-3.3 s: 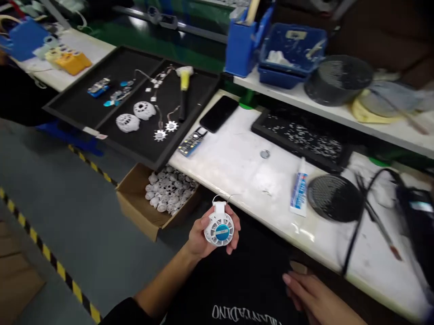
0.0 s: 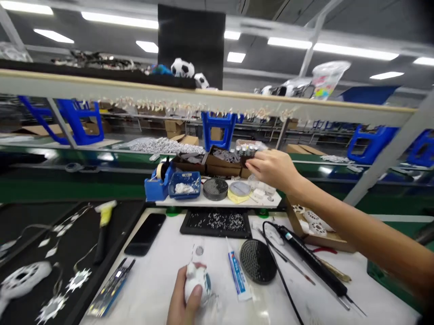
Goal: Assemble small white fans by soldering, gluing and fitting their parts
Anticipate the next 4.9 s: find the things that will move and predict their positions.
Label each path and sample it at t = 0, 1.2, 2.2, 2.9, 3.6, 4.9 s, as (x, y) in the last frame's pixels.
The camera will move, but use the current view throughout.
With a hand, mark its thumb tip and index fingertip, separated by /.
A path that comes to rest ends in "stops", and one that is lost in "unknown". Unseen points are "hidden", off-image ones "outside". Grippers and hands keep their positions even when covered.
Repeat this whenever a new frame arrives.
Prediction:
white fan housing with blue center disc: hidden (201, 298) hidden (208, 289) stops
circuit board with blue battery: (111, 289) (111, 289) (111, 289) (165, 300) (178, 295) (182, 287)
right hand: (250, 164)/(256, 169) (195, 283)/(190, 283) (177, 307)/(175, 312) (189, 286)/(187, 292) (190, 285)/(189, 290) (195, 278)/(190, 277)

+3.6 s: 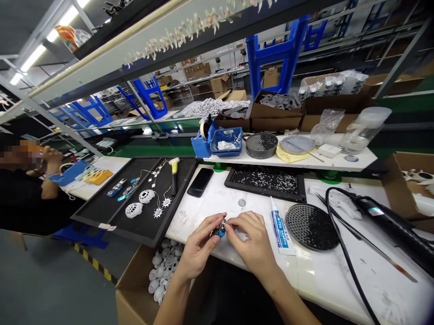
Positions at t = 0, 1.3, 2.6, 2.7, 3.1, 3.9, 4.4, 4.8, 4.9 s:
white fan housing with blue center disc: (243, 234) (243, 234) (281, 223) (277, 226) (258, 236) (254, 227) (256, 222) stops
circuit board with blue battery: (220, 228) (222, 223) (243, 239) (240, 239) (224, 238) (242, 248) stops
left hand: (218, 236)/(223, 218) (219, 233)/(222, 214) (241, 247)/(232, 221) (238, 249)/(229, 223) (223, 242)/(217, 221) (250, 258)/(247, 232) (247, 259)/(245, 235) stops
right hand: (228, 225)/(226, 228) (232, 221)/(227, 219) (275, 237)/(282, 207) (270, 240)/(281, 211) (250, 248)/(260, 219) (267, 237)/(274, 210) (253, 246)/(248, 242) (254, 245)/(251, 247) (255, 245)/(252, 247)

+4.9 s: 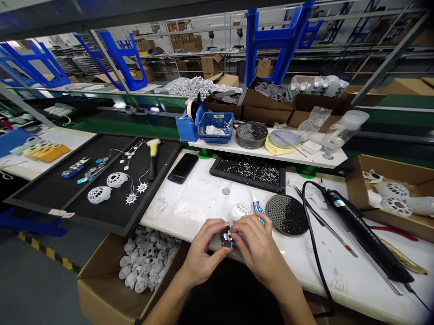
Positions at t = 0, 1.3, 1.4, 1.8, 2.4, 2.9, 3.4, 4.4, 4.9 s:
white fan housing with blue center disc: (241, 213) (241, 213) (241, 213) (241, 213) (241, 213) (232, 229) (234, 212) stops
circuit board with blue battery: (227, 237) (227, 236) (227, 237) (224, 237) (174, 196) (169, 197) stops
slim metal screwdriver: (380, 270) (380, 270) (380, 270) (380, 270) (380, 270) (380, 270) (360, 249) (351, 248) hidden
left hand: (227, 247)/(228, 226) (230, 246)/(226, 226) (230, 246)/(226, 226) (231, 246)/(225, 226) (185, 203)/(181, 185) (234, 234)/(235, 217) (234, 207)/(235, 199) (238, 212)/(239, 203) (236, 209)/(238, 204)
right hand: (236, 233)/(233, 235) (234, 234)/(232, 234) (234, 234)/(231, 234) (233, 234)/(231, 234) (238, 233)/(236, 235) (320, 218)/(314, 214) (358, 244)/(353, 238) (359, 260)/(359, 258) unknown

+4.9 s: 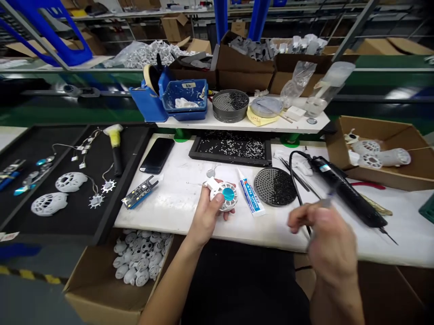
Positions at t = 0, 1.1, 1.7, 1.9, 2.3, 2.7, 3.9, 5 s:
left hand: (221, 192)/(223, 186) (231, 203)/(219, 184) (230, 203)/(215, 184) (230, 204)/(216, 185) (229, 202)/(216, 185) (229, 200)/(213, 185) (232, 197)/(213, 185) (235, 195)/(214, 186)

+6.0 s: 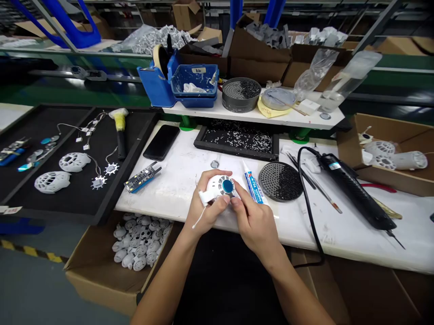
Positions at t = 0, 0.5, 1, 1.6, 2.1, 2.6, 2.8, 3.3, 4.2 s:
white fan housing with blue center disc: (220, 189) (218, 189) (218, 189) (219, 188) (219, 190) (219, 189) (220, 195) (222, 205) (212, 189)
slim metal screwdriver: (232, 196) (231, 194) (232, 193) (234, 191) (234, 190) (235, 194) (235, 195) (254, 205) (233, 200)
left hand: (233, 197)/(226, 174) (231, 195)/(223, 177) (230, 192)/(221, 176) (234, 190)/(222, 176) (233, 191)/(221, 176) (235, 190)/(220, 175) (237, 210)/(217, 176) (204, 201)/(216, 177) (231, 205)/(209, 173)
right hand: (235, 200)/(232, 181) (234, 199)/(229, 182) (233, 198)/(229, 181) (235, 196)/(231, 182) (236, 196)/(231, 182) (235, 196)/(231, 182) (236, 201)/(231, 184) (227, 217)/(226, 188) (237, 205)/(231, 180)

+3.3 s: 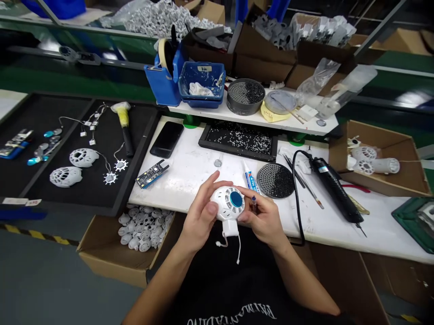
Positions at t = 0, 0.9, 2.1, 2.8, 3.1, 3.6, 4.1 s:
white fan housing with blue center disc: (228, 204) (220, 191) (225, 185) stops
slim metal screwdriver: (254, 204) (237, 200) (241, 193) (240, 191) (237, 190) (236, 188) (310, 189)
left hand: (214, 202)/(222, 180) (235, 204)/(218, 177) (237, 193)/(224, 171) (237, 190)/(225, 175) (235, 191)/(223, 176) (235, 190)/(222, 177) (235, 195)/(222, 174)
right hand: (232, 214)/(231, 188) (240, 204)/(236, 182) (242, 196)/(238, 179) (242, 195)/(238, 182) (240, 193)/(235, 184) (240, 193)/(234, 185) (314, 195)/(314, 178)

